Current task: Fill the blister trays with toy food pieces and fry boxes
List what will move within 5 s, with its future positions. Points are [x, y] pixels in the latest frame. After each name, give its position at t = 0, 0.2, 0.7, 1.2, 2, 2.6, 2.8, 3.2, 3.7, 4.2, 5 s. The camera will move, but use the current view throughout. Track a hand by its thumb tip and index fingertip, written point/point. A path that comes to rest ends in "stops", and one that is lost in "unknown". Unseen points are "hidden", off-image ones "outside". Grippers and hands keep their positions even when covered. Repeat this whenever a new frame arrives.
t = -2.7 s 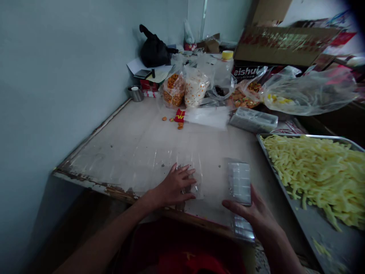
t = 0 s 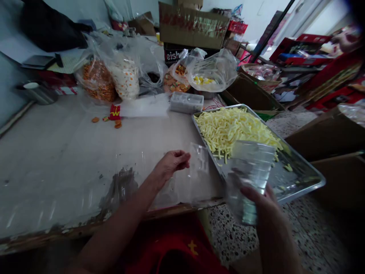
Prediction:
stack of clear blister trays: [250, 179] [238, 181] [221, 154] [208, 161] [184, 158] [167, 118] [167, 126] stops
clear blister tray: [198, 169] [188, 175] [183, 178] [165, 186] hidden hidden hidden hidden hidden hidden hidden
clear blister tray: hidden hidden hidden hidden [165, 147] [129, 145] [132, 150] [185, 166] [197, 172] hidden hidden
left hand: [192, 153]/[186, 159] [187, 160]/[180, 150] [186, 183]/[185, 182] [171, 185]/[175, 181] [171, 150]/[164, 154] [112, 127]/[109, 133] [116, 129]/[114, 134] [171, 163]/[169, 158] [173, 188]/[172, 183] [154, 192]/[156, 190] [80, 237]/[75, 230]
right hand: [238, 184]/[236, 167] [231, 186]/[230, 167] [180, 177]/[180, 165] [190, 177]/[208, 148] [165, 168]/[179, 137] [157, 127]/[164, 111] [152, 144]/[152, 126] [195, 185]/[196, 179] [217, 192]/[213, 196] unknown

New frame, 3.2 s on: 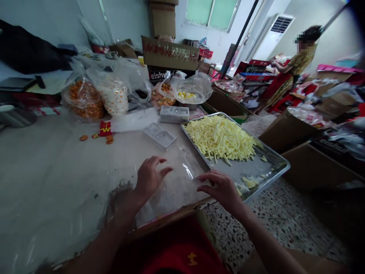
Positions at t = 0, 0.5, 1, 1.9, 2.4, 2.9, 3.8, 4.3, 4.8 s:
stack of clear blister trays: [160, 136] [160, 136] [160, 136] [160, 136] [160, 136] [153, 130] [53, 147] [87, 150] [66, 158]
clear blister tray: [184, 169] [194, 175] hidden hidden hidden hidden hidden hidden hidden
left hand: [171, 168]/[168, 164] [174, 193]/[173, 189] [158, 198]/[159, 197] [83, 265]/[78, 256] outside [70, 209]/[69, 203] outside outside unknown
right hand: [195, 184]/[195, 179] [215, 189]/[211, 193] unknown

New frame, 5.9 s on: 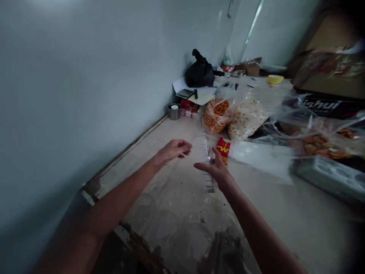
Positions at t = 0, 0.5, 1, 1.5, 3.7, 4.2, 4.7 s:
stack of clear blister trays: [210, 164] [223, 164] [236, 165] [280, 184] [284, 187] [291, 191] [291, 191]
clear blister tray: hidden hidden [226, 156] [217, 168] hidden hidden hidden
clear blister tray: hidden hidden hidden hidden [185, 152] [169, 164] [164, 171]
round orange toy food piece: [224, 164] [224, 164] [224, 164] [224, 164] [224, 164] [223, 162] [211, 161]
left hand: [190, 146]/[188, 147] [195, 144]/[188, 149] [231, 159]/[225, 161] [215, 153]/[206, 156] [176, 136]/[173, 140] [160, 156]/[156, 156] unknown

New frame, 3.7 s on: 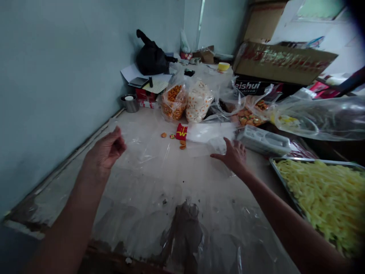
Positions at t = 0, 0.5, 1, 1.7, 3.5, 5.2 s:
stack of clear blister trays: [225, 155] [230, 156] [230, 156] [230, 156] [230, 156] [231, 164]
clear blister tray: [134, 145] [118, 160] [112, 169] [102, 184] hidden hidden
round orange toy food piece: [182, 148] [181, 146] [166, 147] hidden [157, 147] [157, 147]
left hand: [120, 129]/[116, 134] [104, 154]/[98, 156] unknown
right hand: [211, 152]/[222, 138] [185, 148]/[183, 148] [167, 147]/[166, 150] [159, 153]/[158, 155] [190, 155]/[197, 153] [225, 173]/[233, 152]

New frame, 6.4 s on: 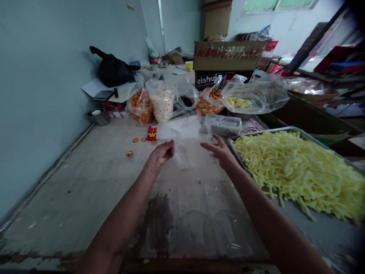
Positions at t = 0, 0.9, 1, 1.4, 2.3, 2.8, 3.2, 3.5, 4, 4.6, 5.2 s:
stack of clear blister trays: [212, 143] [164, 154] [174, 157] [222, 147] hidden hidden hidden hidden hidden hidden hidden
clear blister tray: hidden [152, 149] [159, 143] [197, 143] [209, 157] [209, 157] hidden hidden hidden hidden hidden
clear blister tray: hidden hidden hidden hidden hidden hidden [226, 110] [248, 116] [225, 150] [217, 158] hidden
right hand: [204, 144]/[210, 137] [156, 156]/[167, 135] [165, 154]/[168, 135] [214, 144]/[222, 139] [215, 143]/[219, 141] [229, 129]/[229, 130] [234, 113]/[232, 114] [248, 110]/[248, 117] [225, 157]/[226, 159] [220, 160]/[218, 158] [183, 145]/[182, 145]

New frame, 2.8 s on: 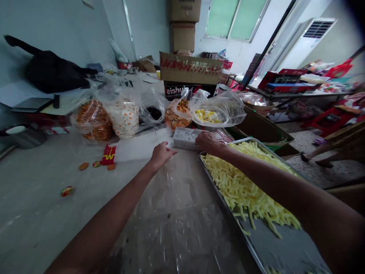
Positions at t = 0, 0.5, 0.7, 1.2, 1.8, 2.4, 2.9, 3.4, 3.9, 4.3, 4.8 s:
clear blister tray: hidden [194, 126] [212, 138] [195, 171] [189, 181] hidden hidden hidden hidden hidden hidden
red fry box: [108, 155] [108, 155] [108, 155] [108, 155] [108, 155] [108, 155] [106, 156] [101, 158] stops
round orange toy food piece: [97, 164] [97, 164] [97, 164] [97, 164] [97, 164] [97, 164] [97, 165] [91, 161] [84, 157] [77, 178] [88, 189]
round orange toy food piece: [111, 167] [111, 167] [111, 167] [111, 167] [111, 167] hidden hidden hidden [121, 177] [114, 191] [113, 191]
left hand: [179, 153]/[172, 145] [192, 142]/[177, 133] [189, 166]/[187, 163] [173, 211]/[172, 196] [170, 209]/[170, 196] [118, 190]/[118, 189] [97, 167]/[94, 162] [100, 167]/[99, 163] [90, 157]/[87, 153] [80, 174]/[81, 171] [64, 166]/[67, 166]
right hand: [199, 145]/[199, 146] [202, 129]/[200, 130] [212, 132]/[213, 138] [196, 181]/[197, 182] [192, 184]/[190, 180] [145, 174]/[145, 172] [114, 166]/[110, 169] [103, 163]/[103, 160] [129, 179]/[126, 182] [125, 185]/[116, 188] [89, 189]/[91, 185]

